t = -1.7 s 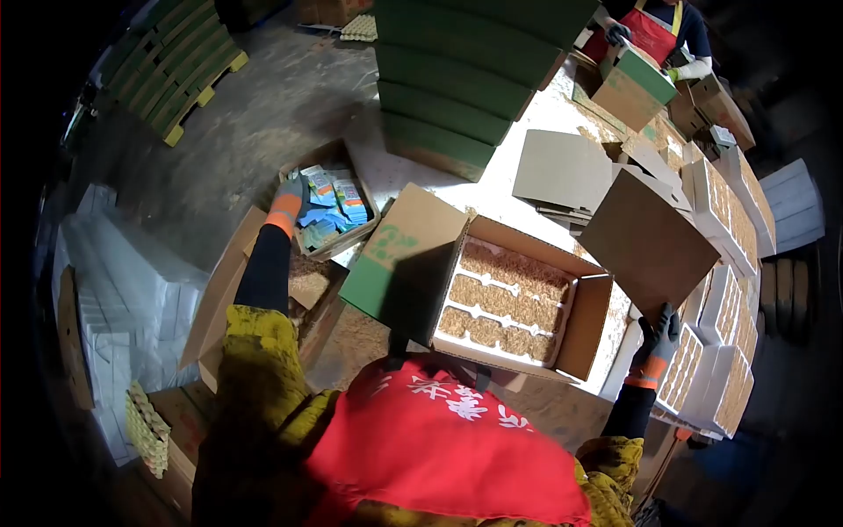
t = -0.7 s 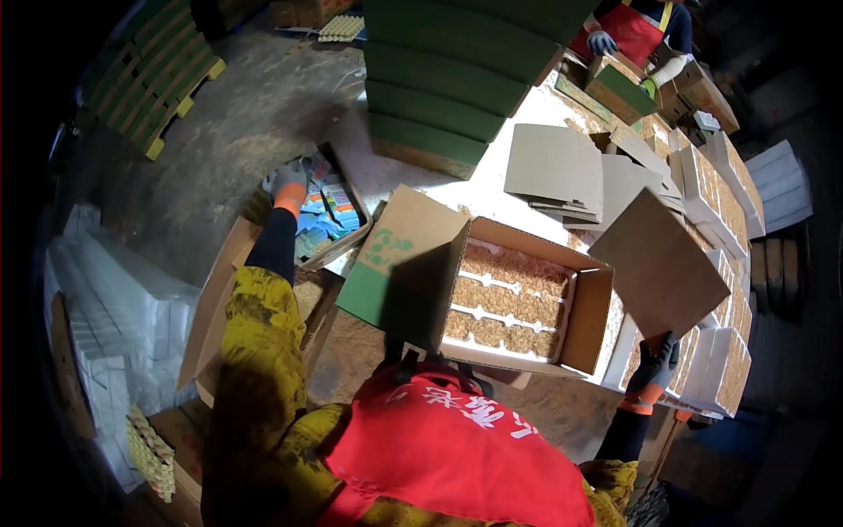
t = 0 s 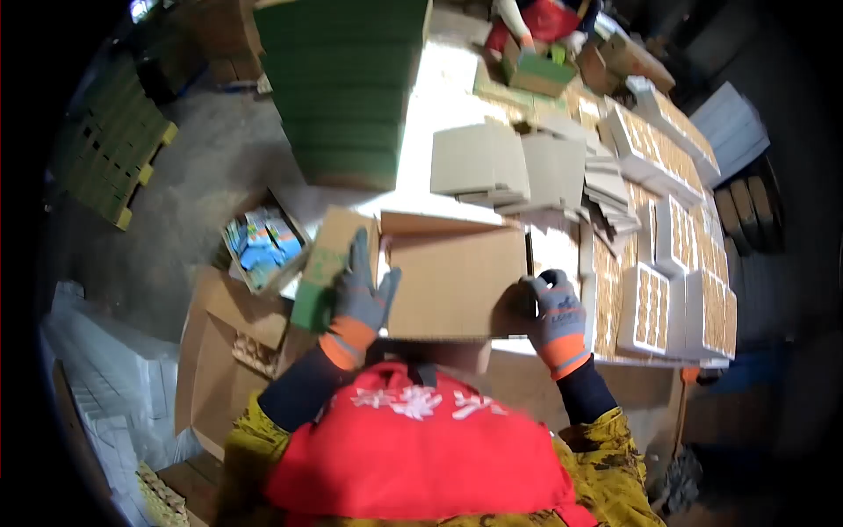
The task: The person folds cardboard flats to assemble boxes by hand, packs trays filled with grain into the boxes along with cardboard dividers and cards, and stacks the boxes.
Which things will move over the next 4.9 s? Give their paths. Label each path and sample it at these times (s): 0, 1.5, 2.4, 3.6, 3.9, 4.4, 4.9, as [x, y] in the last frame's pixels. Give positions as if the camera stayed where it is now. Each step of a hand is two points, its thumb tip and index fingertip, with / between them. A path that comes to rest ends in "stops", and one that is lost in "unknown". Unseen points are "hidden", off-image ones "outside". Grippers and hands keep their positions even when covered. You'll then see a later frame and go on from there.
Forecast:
green and brown cardboard box: [450, 283] [533, 8] outside outside stops
green and brown cardboard box: [329, 263] [329, 263] [329, 263] [408, 286] [415, 292] [500, 307] [521, 339]
left hand: [395, 276]/[363, 235] [245, 31]/[261, 25] [278, 62]/[277, 48] [324, 226]/[314, 215] [354, 237]/[322, 221] [426, 271]/[393, 253] [475, 264]/[470, 233]
right hand: [521, 309]/[525, 281] [571, 36]/[533, 28] outside [511, 287]/[534, 285] [484, 304]/[506, 303] [574, 303]/[585, 291] [613, 298]/[625, 285]

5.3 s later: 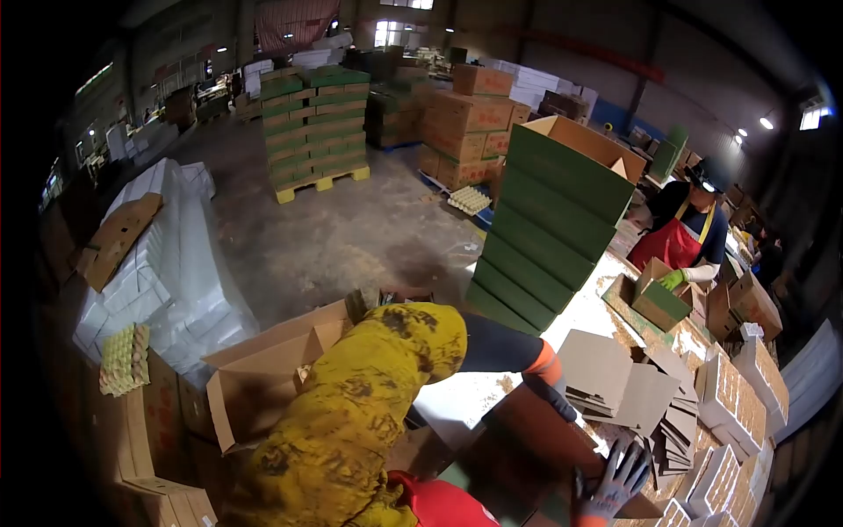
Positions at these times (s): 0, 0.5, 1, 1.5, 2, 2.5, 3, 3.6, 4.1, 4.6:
green and brown cardboard box: [540, 468] [566, 472] [565, 466] [563, 484] [574, 475] [539, 465] [549, 468] [541, 462] [569, 473] [569, 473]
white foam tray of grain: outside outside outside outside outside outside [663, 518] [607, 475] [573, 475] [556, 472]
small cardboard box of cards: [406, 298] [406, 298] [406, 298] [406, 298] [406, 298] [406, 298] [406, 298] [406, 298] [406, 298] [491, 359]
left hand: [564, 422]/[560, 421] [554, 442]/[559, 430] [564, 465]/[561, 440] [568, 454]/[575, 435] [548, 425]/[550, 414] [510, 426]/[521, 421] [525, 429]/[532, 422] [556, 427]/[556, 421] [470, 369]/[466, 349] [441, 397]/[444, 395]
right hand: [578, 473]/[625, 441] outside [598, 494]/[623, 463] [619, 501]/[613, 486] outside/[609, 517] outside outside [656, 501]/[655, 492] [605, 496]/[616, 494] [604, 473]/[604, 471]

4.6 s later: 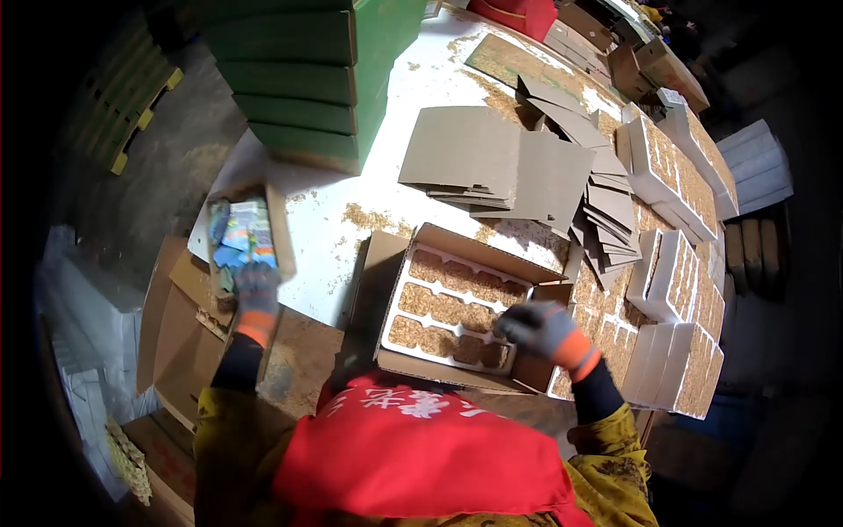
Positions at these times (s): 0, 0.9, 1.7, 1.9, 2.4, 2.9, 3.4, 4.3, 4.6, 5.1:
green and brown cardboard box: [468, 310] [468, 310] [468, 310] [468, 310] [474, 310] [458, 306] [530, 254] outside outside hidden
green and brown cardboard box: [378, 290] [378, 290] [378, 290] [378, 290] [378, 290] [378, 290] [378, 290] [378, 290] [378, 290] [458, 322]
cardboard divider sheet: [461, 149] [475, 138] [663, 257] [623, 263] [457, 306] [446, 307] hidden hidden hidden hidden
small cardboard box of cards: [246, 237] [316, 270] stops
small colorful card: hidden hidden [287, 254] [472, 309] hidden hidden hidden hidden hidden hidden
left hand: [275, 282]/[276, 277] [328, 287]/[310, 282] [285, 264]/[287, 268] [434, 321]/[453, 298] [415, 305]/[393, 272] [434, 317]/[419, 284] [415, 200]/[409, 160] unknown
right hand: [505, 328]/[506, 319] [515, 174]/[508, 163] [645, 350]/[674, 337] [662, 356]/[676, 339] [502, 361]/[492, 340] [504, 333]/[528, 308] [607, 301]/[584, 274] unknown

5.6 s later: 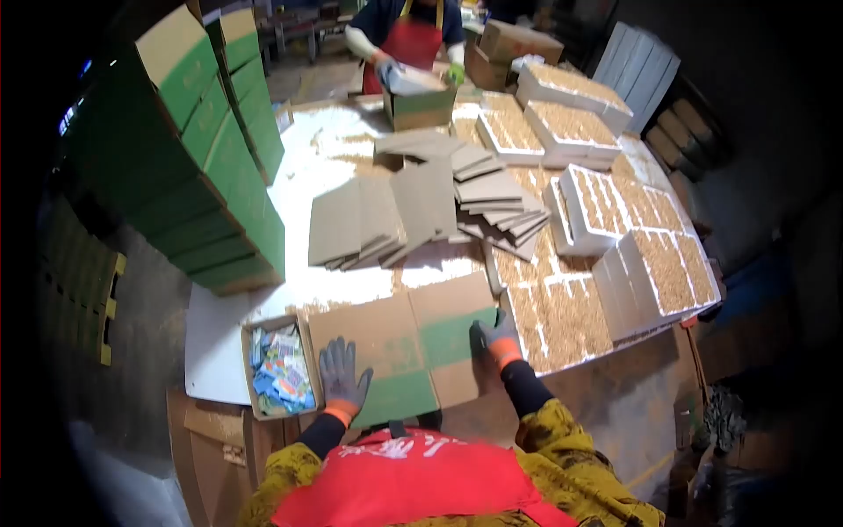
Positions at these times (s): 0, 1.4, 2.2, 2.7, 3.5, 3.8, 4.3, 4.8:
green and brown cardboard box: [406, 349] [413, 355] [416, 373] [399, 340] [422, 350] [426, 351] [372, 411] [387, 349]
white foam tray of grain: [543, 324] [543, 324] [543, 324] [543, 324] [553, 323] [570, 309] [426, 354] [403, 356]
left hand: [368, 373]/[351, 344] [319, 320]/[302, 319] [390, 336]/[344, 302] [292, 313]/[321, 310] [337, 332]/[336, 318] [350, 326]/[351, 305] [342, 321]/[350, 308] [273, 348]/[259, 336]
right hand: [475, 322]/[496, 311] [506, 405]/[522, 388] [464, 372]/[464, 337] [485, 352]/[486, 331] [569, 347]/[585, 357] [618, 349]/[607, 334] [475, 354]/[492, 311] [419, 337]/[440, 323]

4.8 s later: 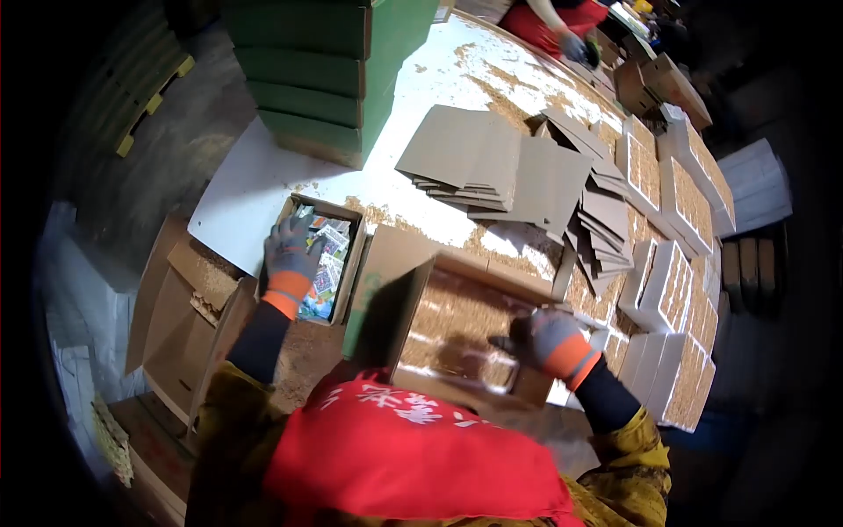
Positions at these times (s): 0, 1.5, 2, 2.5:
green and brown cardboard box: [472, 332] [491, 345] [478, 336] [689, 60]
cardboard divider sheet: [450, 148] [468, 330] [464, 331] hidden
left hand: [323, 243]/[313, 222] [438, 312]/[426, 270] [448, 341]/[425, 302] unknown
right hand: [501, 331]/[524, 327] [505, 376]/[508, 350] [509, 354]/[531, 336] [715, 159]/[689, 120]

